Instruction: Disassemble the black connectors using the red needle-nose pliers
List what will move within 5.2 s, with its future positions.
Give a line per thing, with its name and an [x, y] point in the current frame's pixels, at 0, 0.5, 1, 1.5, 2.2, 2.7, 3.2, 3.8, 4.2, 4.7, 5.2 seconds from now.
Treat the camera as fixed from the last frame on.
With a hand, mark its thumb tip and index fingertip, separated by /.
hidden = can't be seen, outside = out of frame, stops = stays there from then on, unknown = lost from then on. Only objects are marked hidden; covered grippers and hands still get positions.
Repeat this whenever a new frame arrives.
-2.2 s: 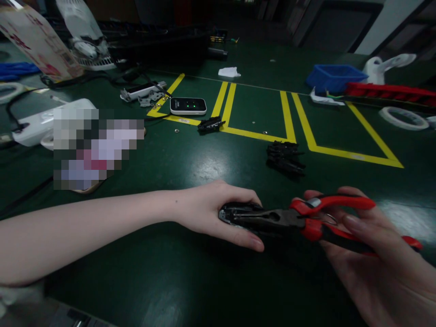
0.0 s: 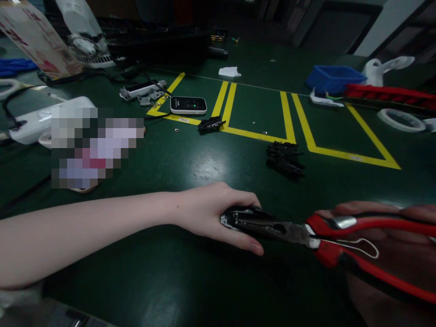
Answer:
red needle-nose pliers: [326, 239] [319, 229] [357, 203] [292, 198] [280, 206] [302, 198] [290, 195] [288, 200] [284, 202] [286, 204] [286, 206]
black connector: [244, 221] [244, 218] [243, 208] [232, 190] [229, 176] [226, 169] [231, 192] [231, 198] [232, 200] [234, 203] [235, 203]
left hand: [266, 268]/[256, 230] [266, 266]/[256, 229] [257, 243]/[259, 221] [255, 216]/[245, 201] [249, 190]/[251, 175] [247, 182]/[248, 161] [247, 212]/[257, 185] [249, 223]/[259, 202] [249, 224]/[258, 202] [252, 233]/[253, 210] [253, 233]/[250, 207]
right hand: [416, 246]/[405, 213] [410, 244]/[370, 194] outside/[411, 163] [320, 227]/[340, 176] [288, 230]/[291, 180] [303, 209]/[299, 179] [285, 206]/[286, 178] [285, 216]/[279, 182] [281, 217]/[276, 184] [286, 219]/[277, 189] [285, 220]/[280, 192]

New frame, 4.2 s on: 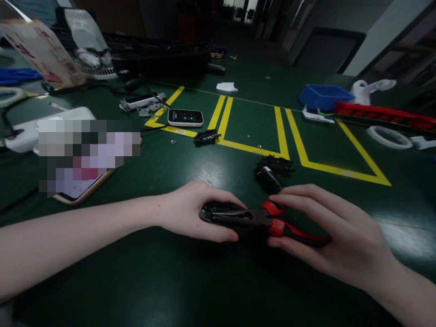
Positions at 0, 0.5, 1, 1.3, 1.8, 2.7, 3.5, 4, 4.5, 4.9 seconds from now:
red needle-nose pliers: [274, 219] [276, 222] [277, 224] [277, 221] [289, 215] [299, 206] [342, 208] [327, 204] [288, 238] [294, 217]
black connector: [223, 215] [225, 218] [226, 218] [225, 218] [224, 214] [223, 192] [234, 210] [228, 216] [226, 221] [228, 217]
left hand: [239, 242]/[250, 217] [241, 252]/[244, 226] [243, 253]/[242, 223] [240, 253]/[244, 225] [237, 244]/[244, 222] [240, 215]/[253, 187] [238, 248]/[241, 190] [234, 256]/[229, 189] [225, 233]/[242, 208] [224, 229]/[234, 213]
right hand: [271, 236]/[267, 200] [275, 238]/[267, 206] [275, 238]/[270, 209] [277, 238]/[270, 206] [287, 232]/[280, 202] [286, 221]/[292, 185] [308, 206]/[319, 190] [298, 205]/[308, 190] [281, 232]/[275, 212] [274, 222]/[282, 200]

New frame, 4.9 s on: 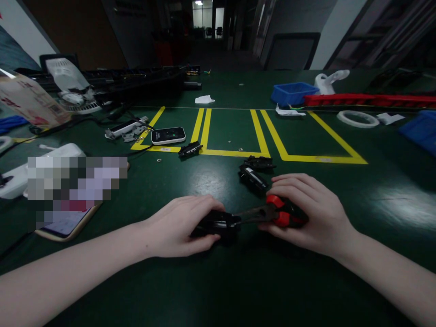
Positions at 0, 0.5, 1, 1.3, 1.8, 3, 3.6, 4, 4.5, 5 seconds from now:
red needle-nose pliers: [277, 212] [273, 210] [270, 221] [269, 220] [268, 220] [268, 226] [268, 225] [269, 224] [271, 230] [270, 230]
black connector: [218, 223] [209, 219] [210, 229] [210, 227] [209, 224] [209, 228] [209, 224] [210, 224] [207, 230] [206, 230]
left hand: [215, 236]/[223, 218] [225, 237]/[222, 215] [234, 256]/[223, 224] [233, 254]/[223, 221] [231, 249]/[219, 217] [231, 254]/[218, 228] [230, 251]/[221, 228] [229, 249]/[219, 220] [227, 263]/[222, 237] [229, 262]/[219, 232]
right hand: [261, 220]/[263, 197] [260, 221]/[261, 197] [258, 227]/[259, 211] [258, 225]/[260, 210] [258, 225]/[262, 213] [271, 229]/[265, 223] [271, 226]/[265, 220] [268, 228]/[267, 225] [277, 229]/[264, 220] [271, 231]/[266, 229]

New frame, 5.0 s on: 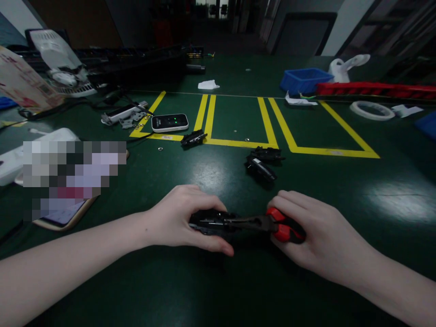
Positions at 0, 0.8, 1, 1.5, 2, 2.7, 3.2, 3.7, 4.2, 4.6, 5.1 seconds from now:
red needle-nose pliers: [278, 224] [279, 217] [284, 214] [280, 216] [281, 217] [281, 219] [280, 221] [281, 219] [280, 221] [281, 218] [279, 217]
black connector: [213, 223] [215, 215] [215, 213] [213, 214] [213, 216] [215, 217] [212, 219] [214, 216] [213, 220] [214, 215] [214, 212]
left hand: [237, 257]/[226, 225] [233, 250]/[236, 200] [236, 245]/[232, 205] [236, 247]/[231, 208] [235, 245]/[229, 213] [240, 248]/[212, 220] [238, 254]/[209, 225] [241, 243]/[212, 219] [237, 245]/[211, 227] [240, 242]/[212, 219] [236, 239]/[227, 209]
right hand: [278, 225]/[274, 223] [274, 220]/[272, 218] [276, 220]/[274, 220] [274, 222]/[272, 219] [279, 220]/[276, 219] [278, 224]/[279, 225] [274, 227]/[280, 231] [274, 227]/[280, 228] [274, 226]/[280, 229] [275, 225]/[279, 227] [274, 223]/[273, 221]

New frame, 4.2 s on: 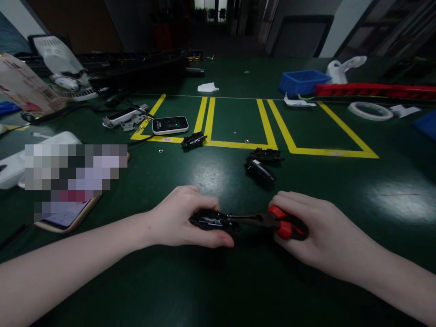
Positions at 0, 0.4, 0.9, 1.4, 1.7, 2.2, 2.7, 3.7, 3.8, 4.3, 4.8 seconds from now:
red needle-nose pliers: [280, 222] [280, 219] [279, 217] [284, 214] [282, 214] [282, 214] [279, 215] [279, 223] [280, 223] [282, 223] [281, 229]
black connector: [213, 221] [215, 217] [214, 213] [218, 206] [219, 211] [223, 222] [223, 217] [232, 223] [232, 223] [234, 224] [233, 228]
left hand: [238, 246]/[212, 228] [240, 243]/[213, 220] [236, 240]/[228, 210] [228, 224]/[233, 192] [229, 219]/[239, 193] [233, 221]/[233, 185] [230, 229]/[227, 211] [231, 238]/[233, 211] [231, 239]/[236, 209] [236, 241]/[234, 214] [247, 251]/[222, 223]
right hand: [274, 227]/[280, 230] [275, 226]/[279, 228] [274, 224]/[273, 222] [273, 218]/[269, 215] [271, 220]/[265, 214] [272, 218]/[265, 211] [272, 219]/[263, 206] [284, 225]/[272, 215] [285, 224]/[274, 215] [286, 224]/[277, 219] [284, 230]/[275, 226]

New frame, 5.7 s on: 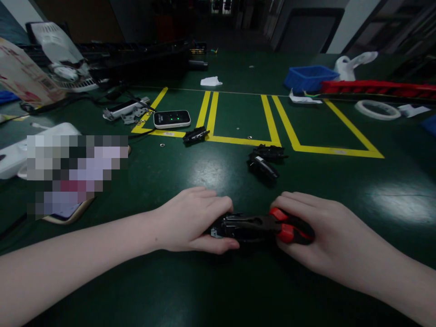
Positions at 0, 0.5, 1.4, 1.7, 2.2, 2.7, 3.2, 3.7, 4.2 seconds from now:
red needle-nose pliers: [281, 224] [281, 225] [284, 227] [284, 231] [284, 229] [294, 206] [285, 203] [273, 206] [262, 216]
black connector: [234, 227] [233, 228] [232, 228] [232, 231] [231, 231] [232, 224] [214, 174] [201, 135] [203, 133]
left hand: [245, 247]/[222, 223] [245, 246]/[221, 223] [246, 241]/[224, 219] [243, 242]/[223, 219] [243, 243]/[223, 220] [242, 240]/[227, 217] [217, 179]/[208, 166] [202, 145]/[201, 133] [205, 144]/[204, 131]
right hand: [277, 228]/[279, 228] [279, 228]/[279, 227] [282, 228]/[281, 227] [280, 230]/[284, 233] [281, 229]/[282, 228] [277, 210]/[280, 205] [270, 204]/[269, 195] [258, 211]/[255, 190] [249, 221]/[245, 197]

